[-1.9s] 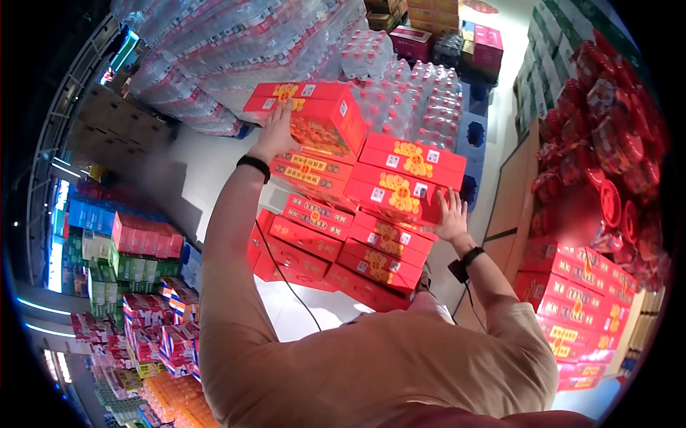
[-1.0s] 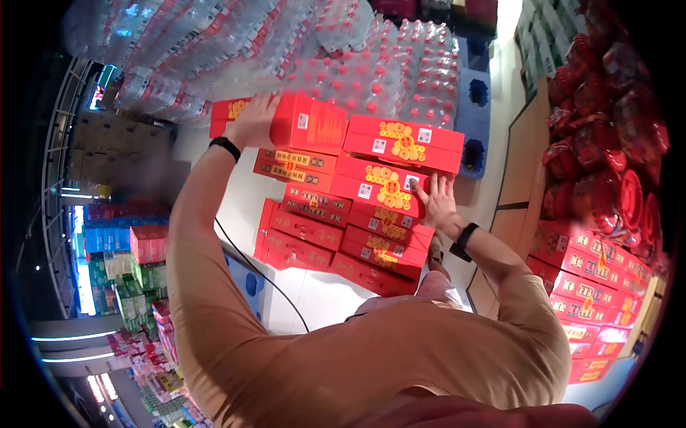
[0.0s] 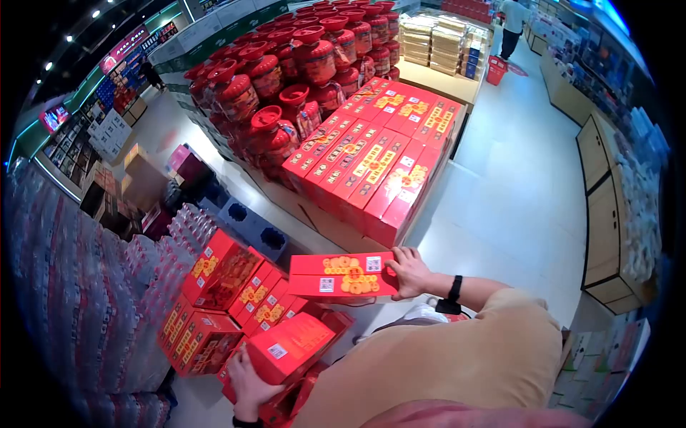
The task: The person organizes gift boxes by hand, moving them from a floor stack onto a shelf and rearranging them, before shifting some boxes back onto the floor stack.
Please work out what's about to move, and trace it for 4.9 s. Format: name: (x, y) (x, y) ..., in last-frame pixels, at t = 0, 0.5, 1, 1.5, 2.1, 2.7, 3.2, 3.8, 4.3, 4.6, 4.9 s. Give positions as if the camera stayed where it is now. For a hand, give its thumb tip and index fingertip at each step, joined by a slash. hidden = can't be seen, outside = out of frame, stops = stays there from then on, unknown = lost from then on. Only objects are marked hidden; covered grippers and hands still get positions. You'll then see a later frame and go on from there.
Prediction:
red gift box with cookie picture: (281, 351) (451, 270) (503, 157) (511, 92) (470, 62) (428, 63) (413, 72) (413, 72) (412, 72) (400, 73) (397, 73)
red gift box with cookie picture: (345, 276) (485, 237) (546, 191) (557, 171) (519, 100) (480, 77) (457, 86) (446, 87) stops
left hand: (284, 386)/(239, 347) (452, 300)/(421, 258) (518, 173)/(504, 138) (526, 98)/(514, 75) (478, 60)/(464, 43) (442, 60)/(431, 46) (419, 76)/(414, 65) (418, 83)/(409, 68) (406, 84)/(398, 73) (398, 87)/(387, 73) (394, 87)/(384, 73)
right hand: (395, 295)/(388, 262) (520, 257)/(519, 233) (561, 221)/(569, 207) (566, 190)/(577, 181) (540, 117)/(541, 106) (502, 77)/(497, 67) (476, 80)/(467, 71) (460, 77)/(449, 72) (428, 72)/(420, 59) (417, 73)/(409, 61) (414, 72)/(407, 62)

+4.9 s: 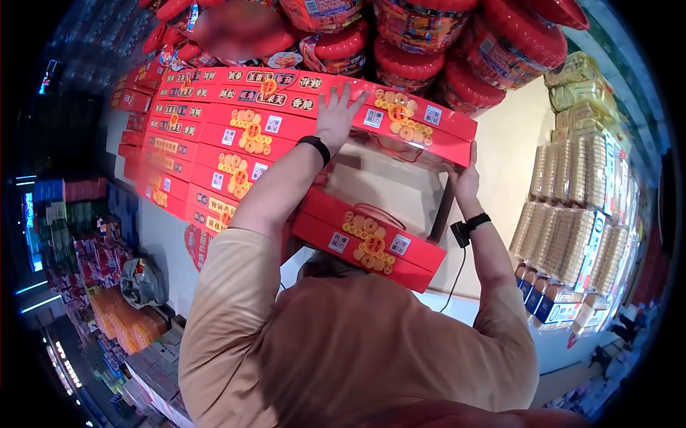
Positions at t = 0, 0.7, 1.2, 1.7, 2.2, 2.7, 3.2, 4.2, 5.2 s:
red gift box with cookie picture: (369, 241) (369, 241) (377, 220) (394, 160) (390, 167) stops
left hand: (347, 124)/(364, 90) (334, 241)/(351, 191) (321, 226)/(337, 206) (337, 176)/(351, 149) (344, 234)/(345, 204) (256, 310)/(256, 309) (238, 329)/(243, 334) (174, 297)/(177, 298) (106, 185)/(107, 188)
right hand: (445, 164)/(476, 142) (436, 286)/(473, 253) (414, 268)/(436, 243) (434, 213)/(454, 187) (437, 234)/(469, 211) (369, 288)/(373, 285) (297, 285)/(312, 279) (154, 234)/(158, 226) (137, 129)/(143, 116)

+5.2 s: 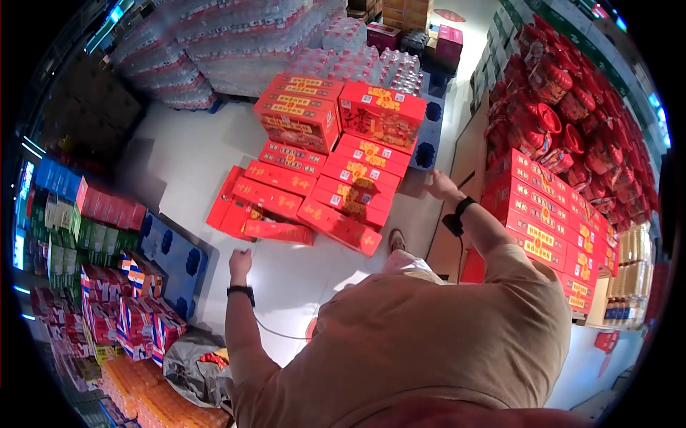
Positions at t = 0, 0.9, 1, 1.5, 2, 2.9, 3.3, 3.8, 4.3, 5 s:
red gift box with yellow text labels: (295, 120) (295, 119) (294, 123) (291, 131) (287, 139) (285, 242) (330, 290) (457, 352) (553, 373) (618, 312)
red gift box with cookie picture: (382, 111) (380, 105) (380, 107) (376, 107) (380, 107) (414, 177) (467, 298) (495, 417) outside (518, 421)
left hand: (253, 249)/(247, 253) (321, 90)/(291, 107) (321, 93)/(291, 110) (315, 101)/(285, 119) (290, 114)/(272, 129) (274, 280)/(253, 250) (319, 335)/(309, 307) (434, 394)/(448, 375) (541, 382)/(559, 372) (610, 321)/(622, 312)
right hand: (422, 188)/(430, 172) (397, 112)/(401, 90) (398, 113)/(400, 91) (397, 112)/(400, 91) (402, 114)/(401, 91) (422, 230)/(454, 206) (469, 355)/(500, 336) outside outside outside

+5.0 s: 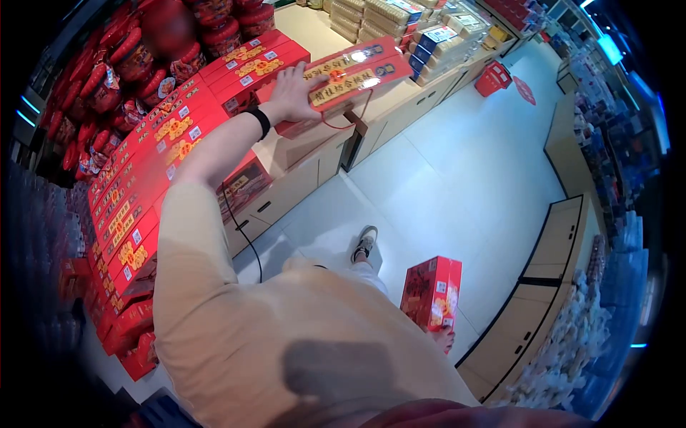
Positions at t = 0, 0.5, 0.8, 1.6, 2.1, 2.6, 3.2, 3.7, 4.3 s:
red gift box with yellow text labels: (338, 83) (292, 90) (280, 93) (275, 87) stops
red gift box with cookie picture: (432, 297) (450, 134) (404, 93) (298, 113) (300, 107) (300, 122) (300, 115) stops
left hand: (318, 117)/(328, 79) (277, 119)/(279, 87) (265, 118)/(264, 87) (286, 141)/(269, 119) (281, 142)/(267, 117) (269, 143)/(263, 122) (271, 146)/(262, 118) stops
right hand: (425, 328)/(449, 328) (478, 169)/(487, 147) (445, 117)/(449, 90) (337, 104)/(326, 85) (347, 107)/(351, 83) (346, 115)/(344, 110) (342, 110)/(339, 100) (346, 116)/(342, 104) (346, 115)/(345, 111)

